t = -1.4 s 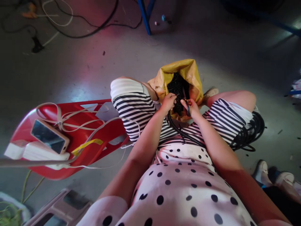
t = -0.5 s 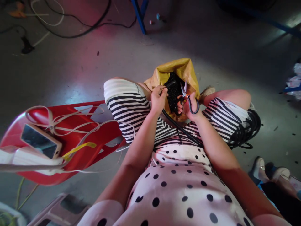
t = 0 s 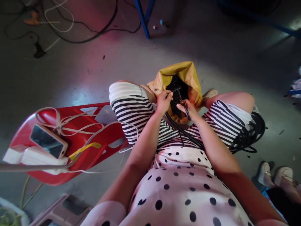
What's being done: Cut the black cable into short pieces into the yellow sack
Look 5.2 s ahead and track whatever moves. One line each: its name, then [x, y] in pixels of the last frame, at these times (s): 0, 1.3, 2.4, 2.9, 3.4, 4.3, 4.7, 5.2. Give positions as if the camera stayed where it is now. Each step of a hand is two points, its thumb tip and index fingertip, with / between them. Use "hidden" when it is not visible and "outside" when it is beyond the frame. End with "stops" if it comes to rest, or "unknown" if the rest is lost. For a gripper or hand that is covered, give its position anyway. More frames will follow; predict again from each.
scissors with black handles: [183, 105] [184, 107] [185, 110] [185, 111] [184, 111] [182, 111] [182, 111] [185, 108]
left hand: [172, 93]/[172, 93] [176, 100]/[178, 98] [178, 105]/[179, 103] [176, 104]/[179, 102] [176, 105]/[179, 103] [174, 105]/[177, 103] [173, 104]/[175, 103] [171, 97]/[172, 100]
right hand: [175, 104]/[181, 105] [175, 106]/[182, 107] [176, 106]/[181, 110] [176, 107]/[181, 111] [176, 109]/[181, 112] [174, 108]/[180, 110] [174, 109]/[179, 110] [177, 104]/[181, 108]

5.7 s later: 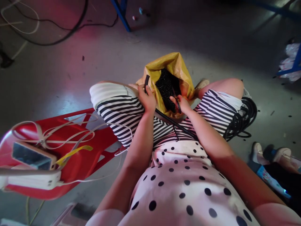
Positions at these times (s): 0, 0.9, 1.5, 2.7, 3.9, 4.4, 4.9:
left hand: [147, 85]/[147, 84] [164, 92]/[166, 89] [165, 93]/[167, 90] [166, 94]/[169, 92] [167, 96]/[170, 94] [166, 97]/[169, 95] [168, 99]/[170, 97]

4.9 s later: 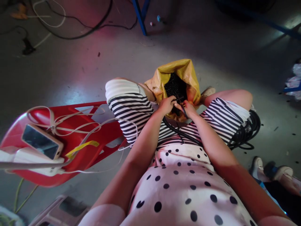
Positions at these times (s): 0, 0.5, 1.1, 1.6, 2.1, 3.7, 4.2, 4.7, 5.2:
left hand: [174, 102]/[177, 101] [174, 101]/[176, 100] [167, 97]/[169, 99] [163, 93]/[165, 89] [170, 95]/[174, 91] [172, 100]/[176, 97] [172, 101]/[176, 99] [172, 101]/[175, 98] [172, 101]/[172, 100]

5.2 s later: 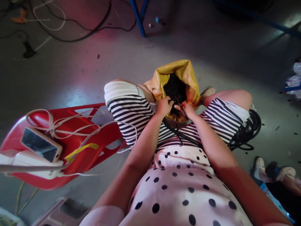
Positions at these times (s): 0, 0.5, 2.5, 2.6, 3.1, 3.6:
scissors with black handles: [182, 109] [182, 110] [180, 92] [183, 96] [181, 108] [182, 109]
black cable bundle: [179, 134] [179, 135] [181, 129] [180, 129] [181, 126] [183, 129]
left hand: [172, 102]/[171, 101] [171, 102]/[169, 103] [166, 97]/[166, 98] [167, 93]/[167, 97] [175, 92]/[165, 97] [175, 99]/[172, 97]
right hand: [173, 106]/[178, 109] [173, 107]/[179, 110] [174, 95]/[180, 95] [173, 97]/[181, 99] [171, 107]/[180, 107] [172, 109]/[180, 107]

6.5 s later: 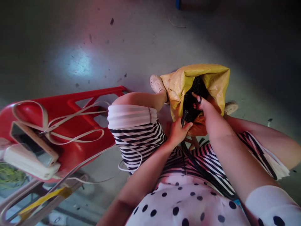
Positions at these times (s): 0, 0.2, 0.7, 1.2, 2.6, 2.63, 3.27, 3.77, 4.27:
scissors with black handles: [197, 100] [198, 103] [204, 131] [203, 135] [202, 131] [202, 131] [199, 135] [200, 129] [201, 124]
left hand: [191, 124]/[184, 125] [194, 120]/[185, 123] [197, 107]/[191, 116] [200, 116]/[195, 117] [194, 118]/[194, 116] [194, 117]/[194, 116] [192, 118]/[192, 118] [192, 119]/[192, 120] [195, 115]/[189, 119]
right hand: [191, 92]/[192, 98] [191, 95]/[193, 101] [193, 126]/[200, 128] [192, 132]/[200, 130] [192, 129]/[199, 128] [193, 129]/[199, 128] [190, 129]/[198, 131] unknown

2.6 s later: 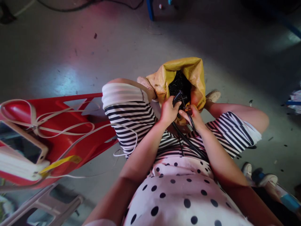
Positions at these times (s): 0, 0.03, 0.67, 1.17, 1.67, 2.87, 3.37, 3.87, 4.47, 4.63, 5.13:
scissors with black handles: [187, 112] [187, 112] [186, 117] [188, 114] [189, 111] hidden [181, 97] [182, 98] [186, 114] [187, 116] [188, 116]
left hand: [179, 103]/[178, 101] [179, 103]/[179, 101] [178, 105]/[179, 105] [179, 107]/[178, 108] [181, 102]/[176, 107] [182, 106]/[175, 112] [182, 107]/[176, 113] [175, 97]/[172, 105] [183, 94]/[178, 102] [183, 99]/[180, 100] [183, 102]/[180, 104]

